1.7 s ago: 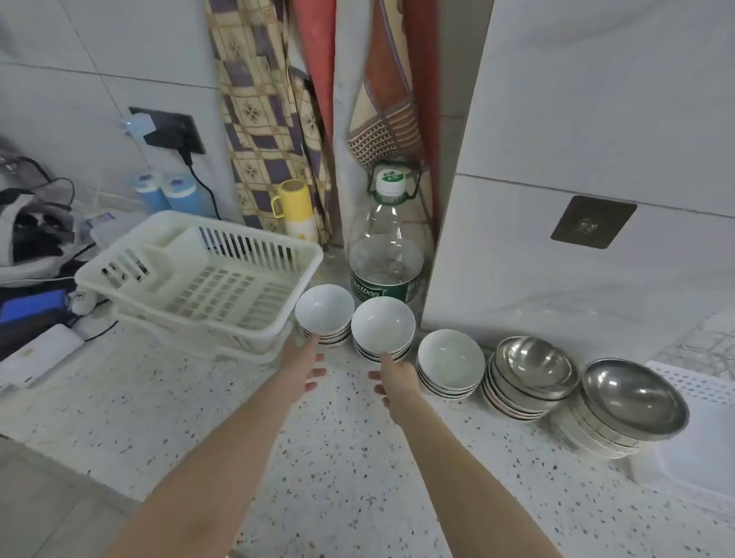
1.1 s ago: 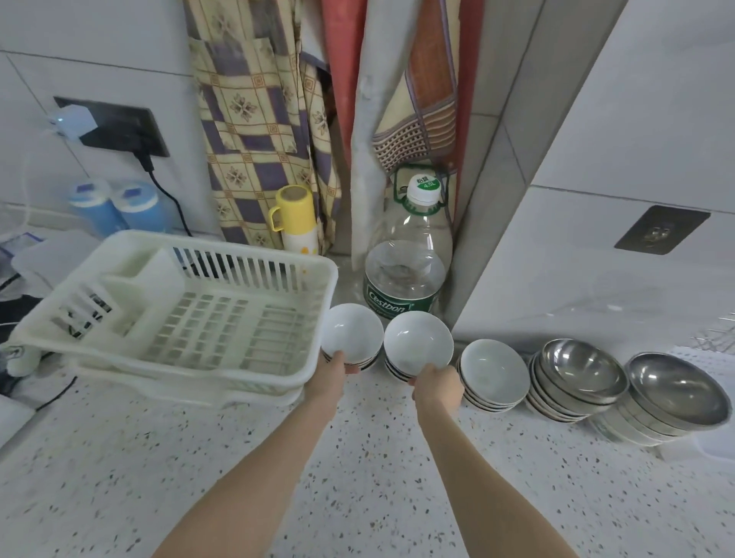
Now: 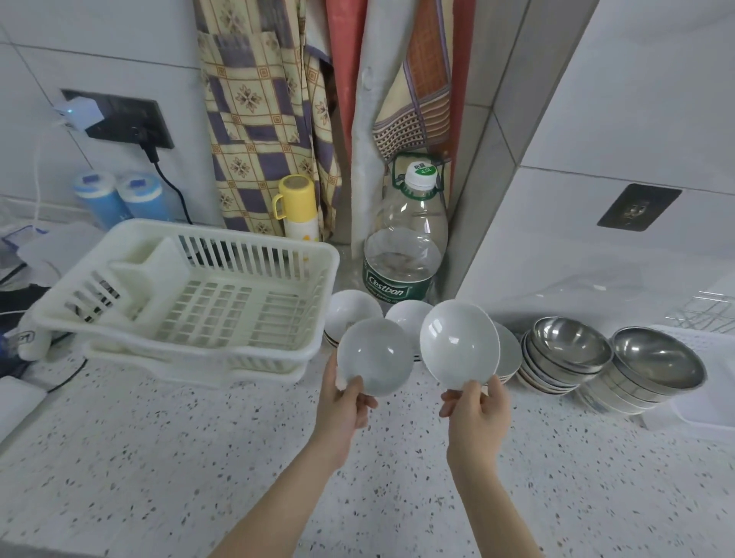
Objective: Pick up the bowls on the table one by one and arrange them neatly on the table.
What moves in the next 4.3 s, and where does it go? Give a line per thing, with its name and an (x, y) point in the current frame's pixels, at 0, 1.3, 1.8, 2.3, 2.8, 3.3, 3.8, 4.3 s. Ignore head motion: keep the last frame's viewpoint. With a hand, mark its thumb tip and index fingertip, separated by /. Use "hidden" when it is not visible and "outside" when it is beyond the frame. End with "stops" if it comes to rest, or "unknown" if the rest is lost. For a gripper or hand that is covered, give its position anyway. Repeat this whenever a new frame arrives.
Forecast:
white ceramic bowl: (374, 357) (343, 389) (342, 389) (348, 391) stops
white ceramic bowl: (459, 343) (417, 402) (414, 400) stops
white bowl with red emblem: (351, 313) (351, 313) (351, 313) (351, 313) (351, 313) (353, 315) (356, 314) (367, 339)
white ceramic bowl: (408, 321) (408, 321) (408, 321) (408, 321) (408, 321) (414, 320) (420, 316) (452, 347)
left hand: (361, 380)/(346, 342) (328, 408)/(318, 378) (331, 403)/(317, 378) (314, 409)/(304, 399) (360, 332)/(350, 340) (343, 337)/(339, 322) (347, 338)/(340, 323) (358, 363)/(346, 322)
right hand: (470, 391)/(461, 365) (440, 432)/(441, 407) (431, 434)/(432, 416) (454, 419)/(454, 413) (430, 354)/(429, 365) (425, 353)/(427, 342) (437, 354)/(438, 326) (462, 391)/(477, 354)

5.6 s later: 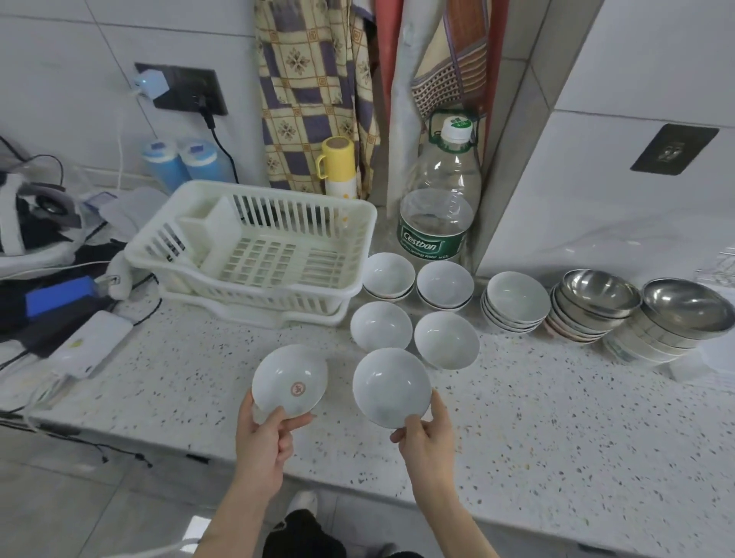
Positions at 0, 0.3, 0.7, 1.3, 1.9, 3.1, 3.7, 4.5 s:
white bowl with red emblem: (289, 381) (248, 353) (239, 341) (242, 336) stops
white ceramic bowl: (392, 388) (332, 370) (318, 358) (311, 351) stops
left hand: (284, 413)/(268, 379) (241, 379)/(230, 348) (227, 361)/(222, 329) (227, 351)/(225, 324) (230, 351)/(228, 328) (242, 334)/(240, 336) (397, 292)/(398, 299) (379, 288)/(371, 273)
right hand: (412, 422)/(416, 380) (349, 403)/(356, 364) (326, 388)/(345, 356) (317, 381)/(338, 352) (320, 378)/(337, 350) (379, 361)/(372, 369) (467, 301)/(458, 309) (469, 298)/(472, 300)

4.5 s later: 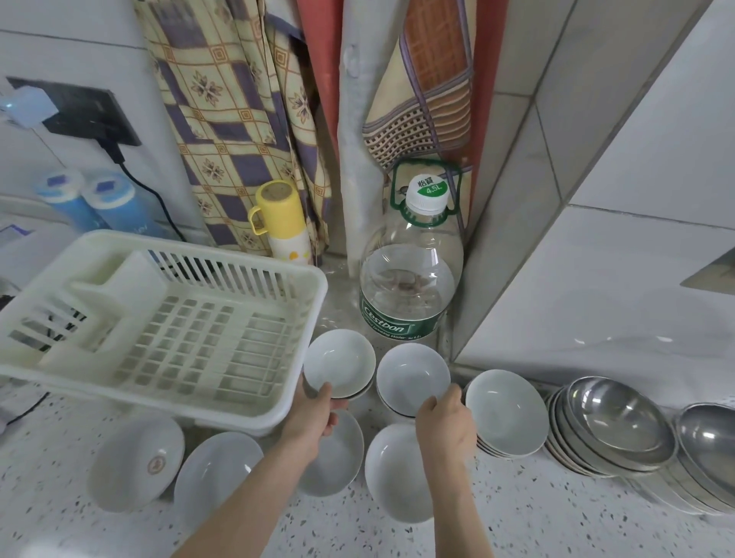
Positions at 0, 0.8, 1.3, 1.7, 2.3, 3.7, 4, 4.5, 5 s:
white ceramic bowl: (339, 362) (344, 365) (342, 397) (311, 479) outside (282, 554) outside stops
white ceramic bowl: (412, 377) (429, 379) (451, 412) (446, 491) outside outside stops
left hand: (326, 383)/(318, 360) (331, 395)/(312, 358) (332, 429)/(311, 383) (289, 506)/(276, 451) outside/(253, 545) outside/(252, 515) outside/(256, 522) outside/(255, 525) outside/(247, 524)
right hand: (441, 401)/(446, 400) (457, 409)/(469, 380) (471, 457)/(480, 423) (463, 543)/(463, 512) outside outside outside outside outside

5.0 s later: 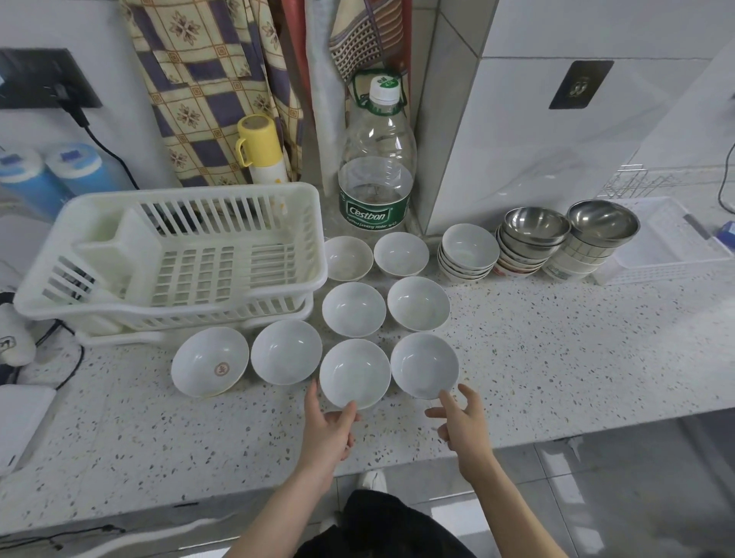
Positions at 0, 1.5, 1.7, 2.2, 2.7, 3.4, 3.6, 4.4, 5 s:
off-white patterned ceramic bowl: (470, 246) (466, 249) (468, 248) (472, 244) (429, 249) (417, 278) (424, 286) (440, 332) (487, 348)
white ceramic bowl: hidden hidden hidden hidden (471, 248) (478, 242) (496, 255) (490, 308) (489, 305)
left hand: (356, 402)/(320, 370) (448, 262)/(439, 248) (449, 259)/(447, 242) (452, 253)/(445, 236) (422, 278)/(421, 259) (414, 305)/(400, 287) (419, 315)/(408, 293) (432, 362)/(420, 335) (465, 369)/(457, 334)
right hand: (441, 390)/(458, 379) (519, 289)/(510, 285) (516, 282)/(508, 278) (508, 273)/(498, 270) (486, 262)/(481, 270) (496, 261)/(488, 249) (516, 278)/(506, 258) (513, 323)/(503, 308) (534, 313)/(522, 315)

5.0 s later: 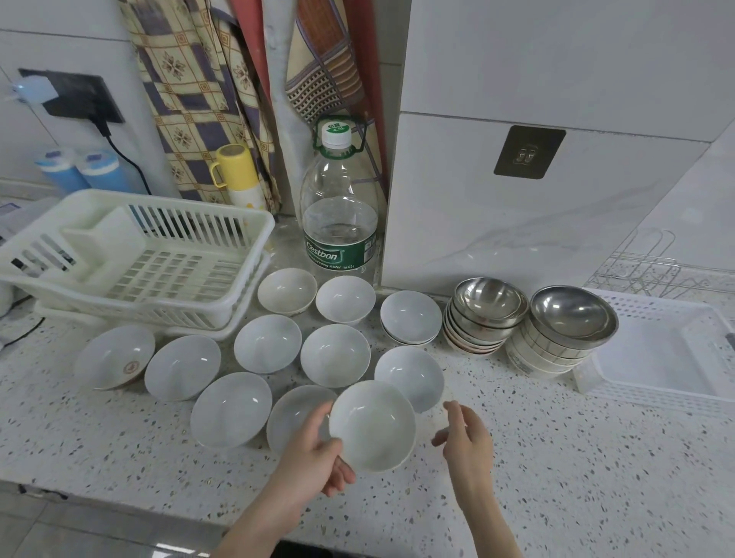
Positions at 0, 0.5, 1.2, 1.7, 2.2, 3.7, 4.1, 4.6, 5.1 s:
off-white patterned ceramic bowl: (372, 426) (394, 458) (386, 452) stops
white ceramic bowl: (410, 315) (410, 315) (410, 315) (410, 315) (410, 317) (382, 324) (393, 389) (386, 428) (408, 469)
small stainless steel bowl: (489, 301) (489, 301) (489, 301) (489, 301) (489, 301) (509, 300) (497, 394) (482, 396) (479, 391)
left hand: (336, 442)/(342, 399) (362, 472)/(362, 429) (359, 460)/(361, 411) (375, 371)/(373, 354) (390, 315)/(375, 306) (354, 351)/(357, 322) (358, 413)/(367, 380) (347, 453)/(354, 408) (361, 484)/(380, 439)
right hand: (449, 402)/(441, 400) (433, 470)/(422, 445) (423, 462)/(412, 440) (456, 395)/(448, 388) (507, 327)/(502, 332) (535, 334)/(544, 301) (522, 427)/(538, 401) (503, 436)/(511, 411) (505, 450)/(514, 438)

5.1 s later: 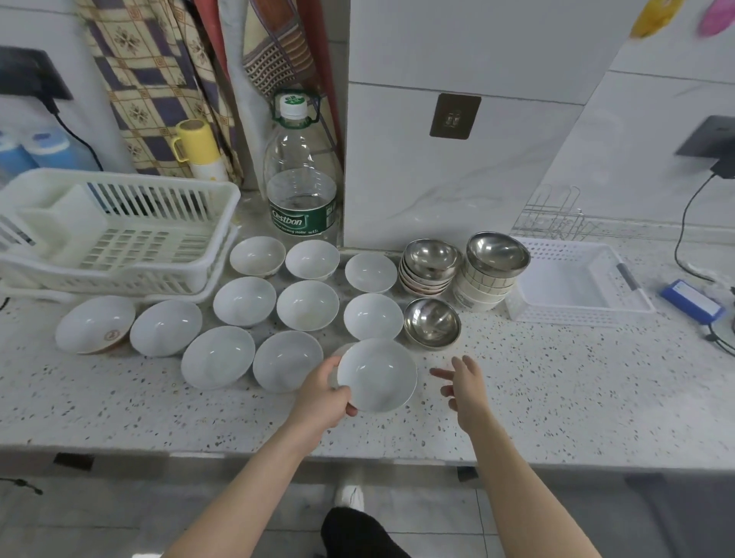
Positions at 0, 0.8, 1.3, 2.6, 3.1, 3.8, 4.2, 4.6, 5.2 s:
white ceramic bowl: (377, 375) (427, 380) stops
small stainless steel bowl: (431, 258) (431, 258) (431, 258) (431, 257) (371, 265) (361, 288) (357, 294) (373, 310) (438, 357)
white ceramic bowl: hidden hidden hidden hidden (434, 259) (430, 261) (422, 253) (455, 294) (539, 375)
left hand: (340, 392)/(352, 358) (422, 385)/(402, 345) (428, 409)/(400, 352) (420, 266)/(401, 245) (370, 280)/(366, 271) (359, 304)/(340, 292) (356, 314)/(345, 296) (368, 331)/(362, 310) (430, 378)/(411, 343)
right hand: (453, 361)/(461, 355) (458, 393)/(445, 377) (454, 389)/(443, 373) (463, 302)/(454, 303) (456, 279)/(452, 293) (439, 275)/(441, 275) (441, 267)/(447, 245) (474, 320)/(478, 289) (555, 409)/(566, 385)

